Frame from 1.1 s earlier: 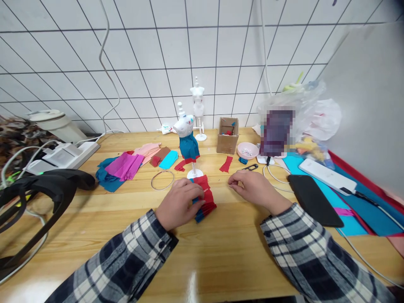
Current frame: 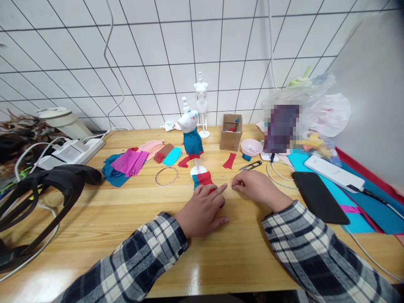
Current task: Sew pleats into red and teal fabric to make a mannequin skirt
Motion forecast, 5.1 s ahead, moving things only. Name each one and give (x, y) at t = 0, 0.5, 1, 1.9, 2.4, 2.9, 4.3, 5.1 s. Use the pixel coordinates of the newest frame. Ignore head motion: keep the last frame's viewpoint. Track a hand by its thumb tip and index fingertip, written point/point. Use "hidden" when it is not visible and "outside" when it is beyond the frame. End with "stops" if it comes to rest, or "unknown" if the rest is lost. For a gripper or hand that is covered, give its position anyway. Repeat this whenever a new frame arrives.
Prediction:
red and teal pleated fabric: (203, 182) (203, 183) (202, 182) (203, 181) (207, 191) (206, 189) stops
left hand: (227, 222)/(221, 209) (237, 221)/(228, 203) (236, 216)/(229, 201) (235, 217)/(228, 204) (206, 212)/(200, 197) (211, 210)/(208, 199) (205, 199)/(204, 201) (207, 200)/(208, 202)
right hand: (236, 185)/(236, 188) (236, 186)/(235, 188) (239, 185)/(236, 188) (239, 181)/(235, 183) (226, 190)/(223, 187) (217, 205)/(214, 199) (215, 197)/(212, 197) (215, 201)/(212, 197)

